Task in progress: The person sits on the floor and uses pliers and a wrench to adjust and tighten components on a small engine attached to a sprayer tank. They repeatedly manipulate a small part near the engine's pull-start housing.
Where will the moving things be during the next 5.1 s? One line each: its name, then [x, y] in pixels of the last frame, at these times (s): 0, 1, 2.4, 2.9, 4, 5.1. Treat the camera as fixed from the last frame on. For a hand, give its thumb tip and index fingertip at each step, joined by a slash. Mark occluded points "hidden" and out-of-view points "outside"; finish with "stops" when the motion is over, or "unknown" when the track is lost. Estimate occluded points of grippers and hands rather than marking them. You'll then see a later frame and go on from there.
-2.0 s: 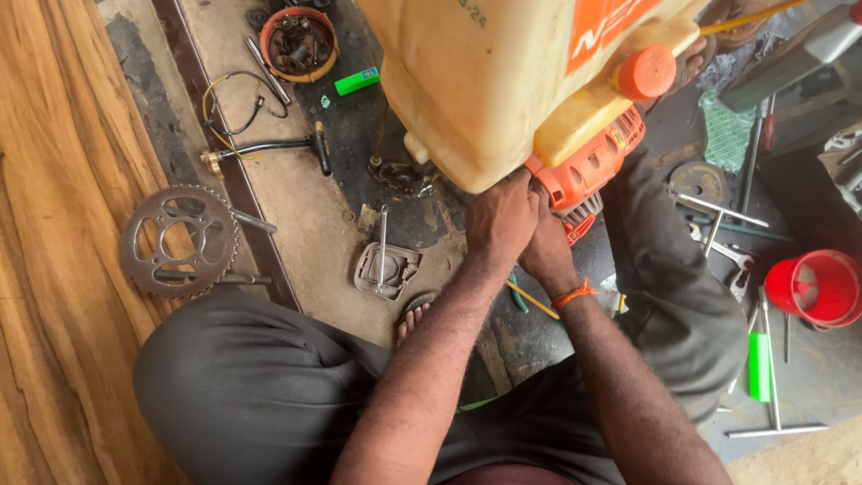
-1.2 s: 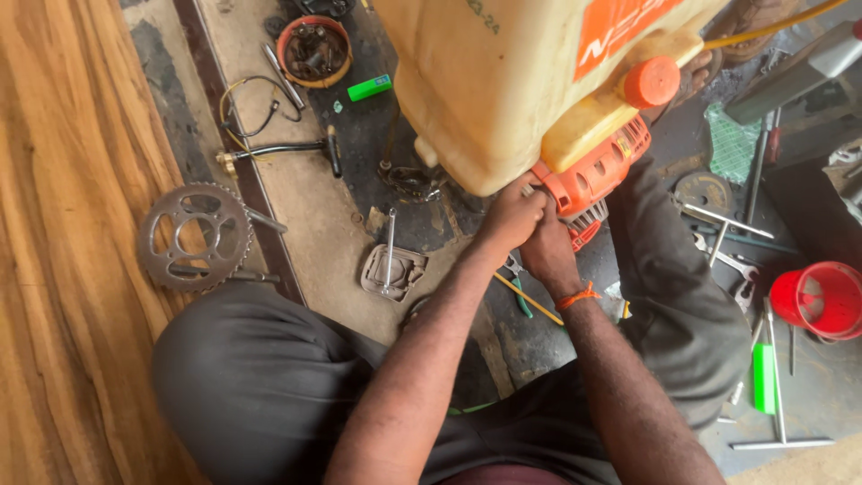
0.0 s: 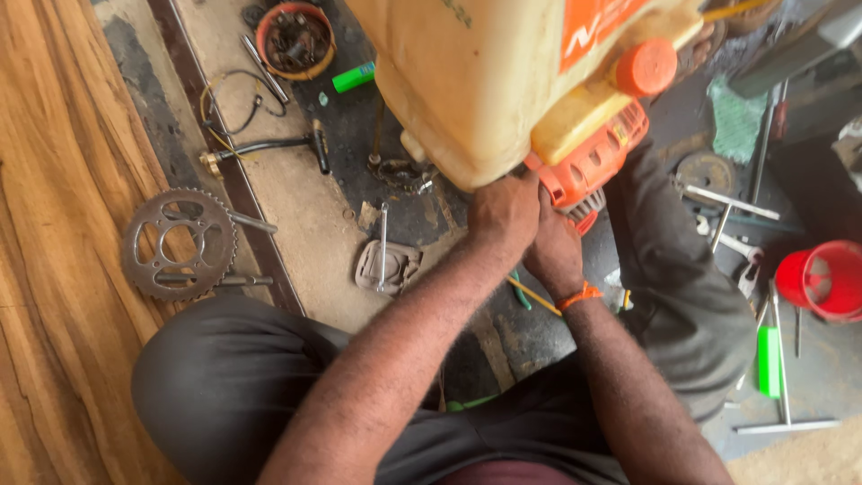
left hand: [527, 205]/[518, 187] [516, 209]/[506, 165] [528, 204]/[514, 167] stops
right hand: [515, 226]/[544, 185] [532, 241]/[537, 202] [527, 235]/[538, 183] [524, 211]/[534, 172] [517, 229]/[531, 176] [541, 218]/[531, 169]

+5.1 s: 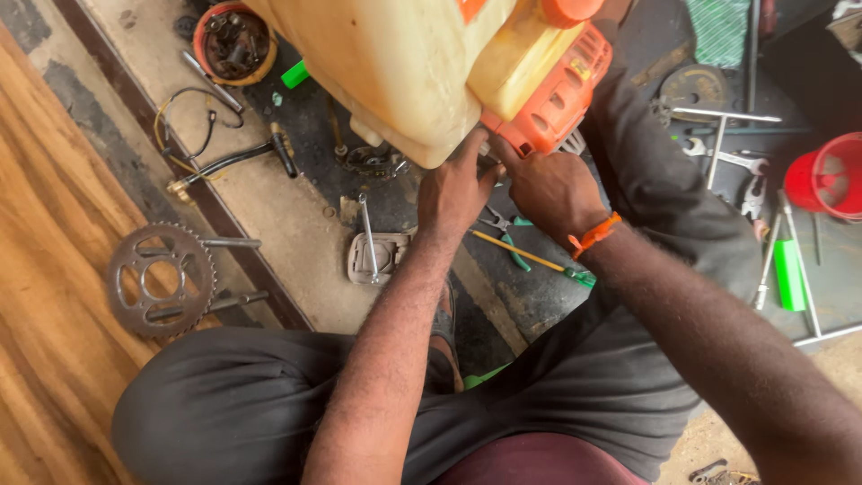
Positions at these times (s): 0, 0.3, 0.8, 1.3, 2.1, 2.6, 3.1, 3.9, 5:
green-handled pliers: [509, 230] [509, 230] [509, 230] [509, 230] [538, 246] [534, 221] [527, 186] [519, 174] [519, 167]
right hand: [522, 185]/[502, 136] [539, 168]/[516, 137] [539, 167]/[520, 136] [515, 256]/[533, 225] [539, 242]/[539, 252] [547, 253]/[538, 254] [553, 207]/[537, 218] [544, 182]/[525, 189] [534, 156]/[531, 180]

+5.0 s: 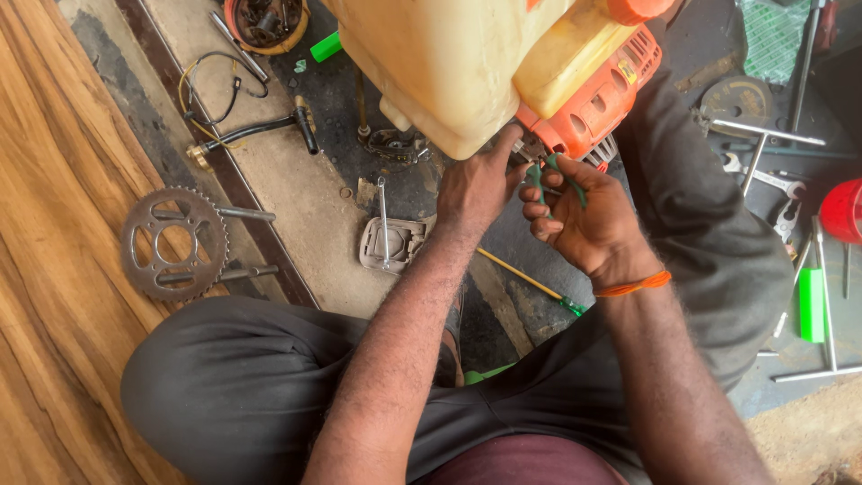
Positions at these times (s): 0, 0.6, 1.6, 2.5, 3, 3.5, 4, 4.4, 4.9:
green-handled pliers: [550, 170] [547, 178] [560, 207] [548, 234] [542, 247] stops
left hand: [529, 165]/[513, 133] [533, 176]/[515, 135] [529, 173]/[510, 140] [535, 164]/[515, 131] [524, 168]/[496, 124] [516, 178]/[501, 148] [520, 165]/[512, 127] [519, 158]/[516, 132] [537, 172]/[519, 140]
right hand: [566, 159]/[560, 185] [568, 170]/[559, 196] [574, 204]/[543, 220] [537, 197]/[540, 140] [522, 179]/[542, 144] [524, 186]/[537, 141] [511, 186]/[538, 133] [501, 187]/[513, 149] [508, 186]/[540, 132]

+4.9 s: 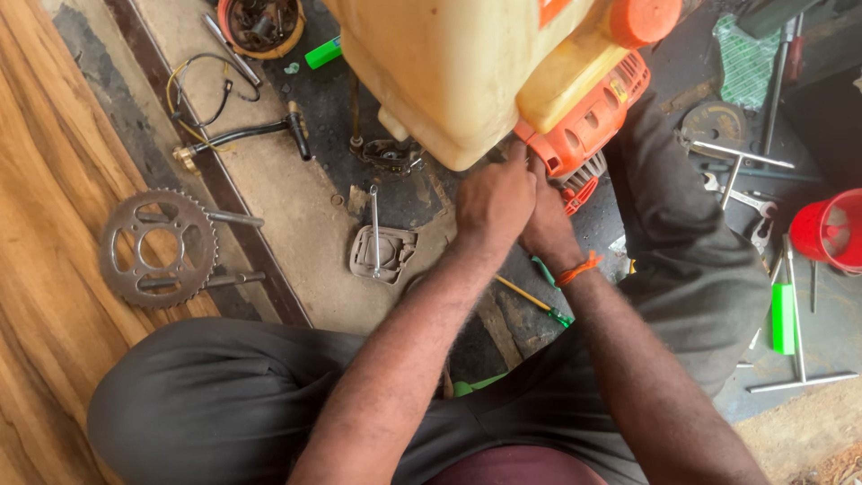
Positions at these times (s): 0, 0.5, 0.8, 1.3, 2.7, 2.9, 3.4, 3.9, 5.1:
small metal carburetor: [391, 156] [391, 156] [391, 156] [384, 152] [367, 147] [368, 147] [369, 154] [344, 141] [353, 144]
short yellow fuel hose: hidden hidden hidden hidden [347, 168] [348, 168] [351, 172] [350, 171] [377, 180]
left hand: [527, 183]/[509, 153] [428, 184]/[421, 188] [390, 181]/[399, 190] [406, 155]/[407, 165] [365, 136]/[373, 148] [353, 143]/[371, 149] [345, 149]/[338, 171] [352, 156]/[338, 165] [357, 186]/[361, 184]
right hand: [499, 197]/[530, 145] [521, 215]/[530, 165] [515, 207]/[528, 152] [511, 207]/[526, 157] [500, 216]/[517, 164] [510, 225]/[523, 178] [450, 213]/[460, 204] [373, 162]/[389, 148] [393, 161]/[396, 171]

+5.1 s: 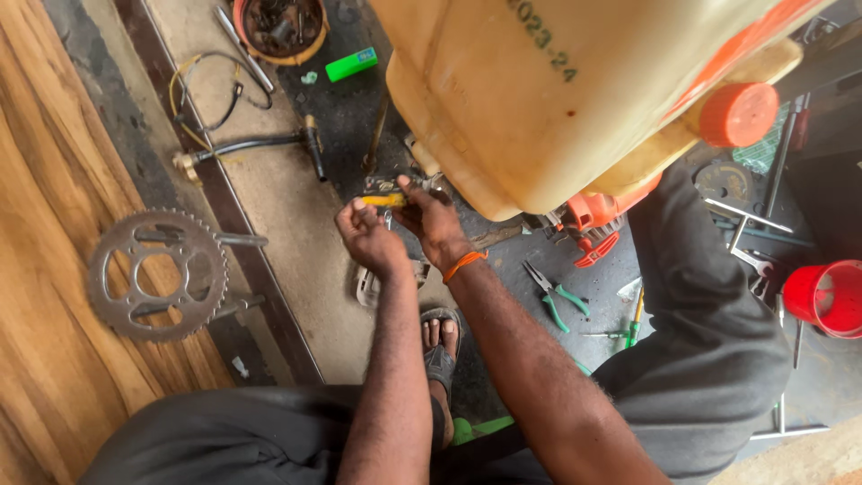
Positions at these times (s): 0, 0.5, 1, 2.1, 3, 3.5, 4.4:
left hand: [359, 206]/[362, 203] [352, 203]/[352, 204] [354, 209]/[356, 209] [354, 215]/[382, 202] [376, 217]/[370, 219] [347, 217]/[366, 206] [476, 180]/[466, 173]
right hand: [402, 184]/[401, 192] [399, 189]/[409, 182] [402, 175]/[403, 180] [416, 184]/[399, 194] [416, 184]/[409, 191] [408, 185]/[406, 190] [531, 263]/[526, 258]

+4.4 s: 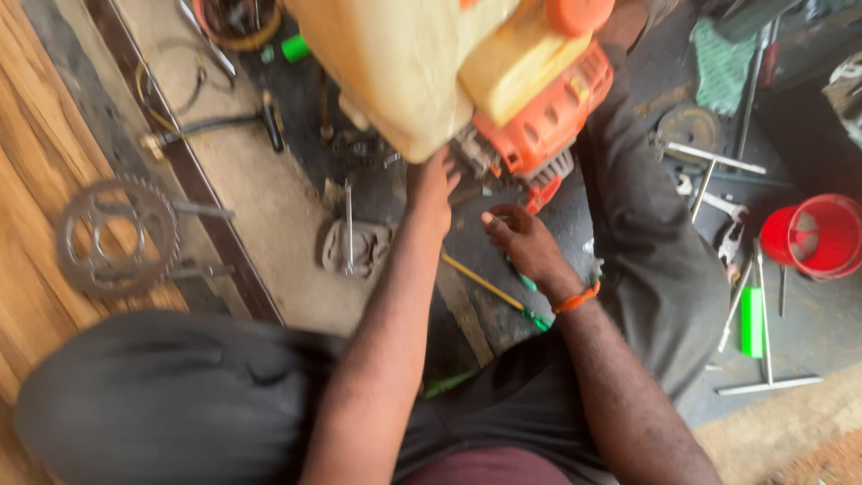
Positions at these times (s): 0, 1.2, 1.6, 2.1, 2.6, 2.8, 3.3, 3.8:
left hand: [440, 145]/[437, 141] [452, 103]/[470, 108] [460, 103]/[479, 108] [462, 111]/[480, 115] [458, 117]/[470, 122] [461, 115]/[477, 116] stops
right hand: [487, 217]/[490, 216] [500, 216]/[501, 216] [501, 217]/[503, 218] [505, 218]/[507, 218] stops

